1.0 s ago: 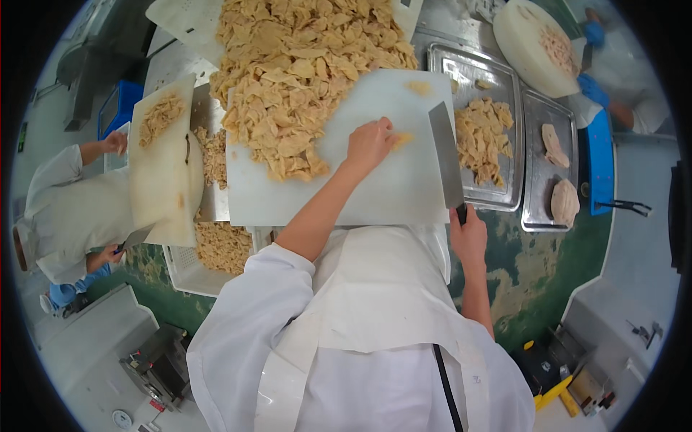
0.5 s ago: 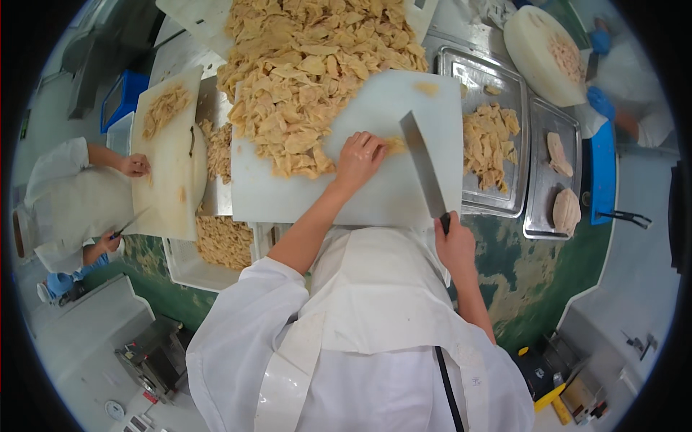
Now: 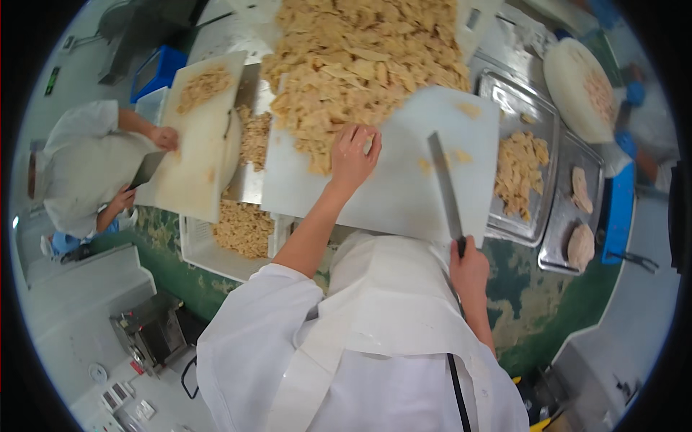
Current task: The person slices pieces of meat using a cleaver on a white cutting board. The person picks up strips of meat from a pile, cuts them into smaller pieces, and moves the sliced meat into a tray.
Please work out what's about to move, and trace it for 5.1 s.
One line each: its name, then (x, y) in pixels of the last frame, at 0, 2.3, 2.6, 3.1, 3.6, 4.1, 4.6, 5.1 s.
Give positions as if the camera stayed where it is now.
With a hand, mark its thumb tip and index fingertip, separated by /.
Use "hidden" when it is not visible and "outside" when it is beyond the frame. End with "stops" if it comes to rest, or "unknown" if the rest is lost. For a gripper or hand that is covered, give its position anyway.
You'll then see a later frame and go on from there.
steel cleaver with black handle: (447, 189) (481, 185) (460, 198) (461, 198) (494, 183) (469, 195) (451, 193) (455, 200)
pale yellow meat strip: hidden (431, 170) (429, 172) (466, 167) hidden hidden hidden hidden
left hand: (376, 136)/(374, 134) (426, 173)/(428, 163) (417, 170)/(417, 165) (410, 171)/(410, 166) (353, 91)/(353, 89) (423, 172)/(431, 167) (420, 180)/(419, 176) (416, 181)/(417, 177)
right hand: (454, 243)/(462, 246) (479, 237)/(483, 243) (466, 249)/(472, 252) (463, 251)/(471, 255) (488, 232)/(494, 236) (463, 243)/(471, 247) (462, 246)/(469, 252) (472, 246)/(481, 250)

